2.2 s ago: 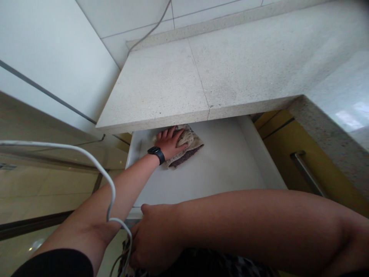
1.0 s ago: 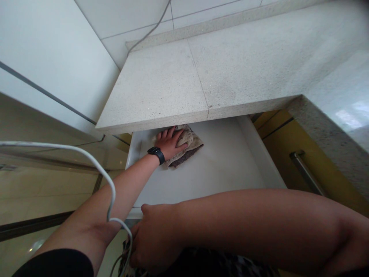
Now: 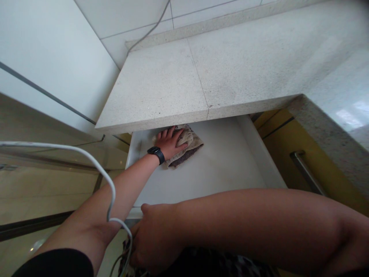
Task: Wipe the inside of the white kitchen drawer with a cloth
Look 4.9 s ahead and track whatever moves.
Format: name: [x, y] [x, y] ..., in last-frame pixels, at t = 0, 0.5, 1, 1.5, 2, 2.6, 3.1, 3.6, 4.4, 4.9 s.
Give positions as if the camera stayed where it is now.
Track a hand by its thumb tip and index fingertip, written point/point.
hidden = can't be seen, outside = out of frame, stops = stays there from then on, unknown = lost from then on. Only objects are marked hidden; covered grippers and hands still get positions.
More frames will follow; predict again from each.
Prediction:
right hand: [146, 266]/[140, 264] [147, 266]/[141, 263] [147, 266]/[140, 263] [146, 266]/[138, 263] [146, 266]/[138, 261] [146, 268]/[137, 262] [142, 266]/[138, 260] [146, 261]/[138, 258] [145, 258]/[140, 256] [148, 256]/[140, 255]

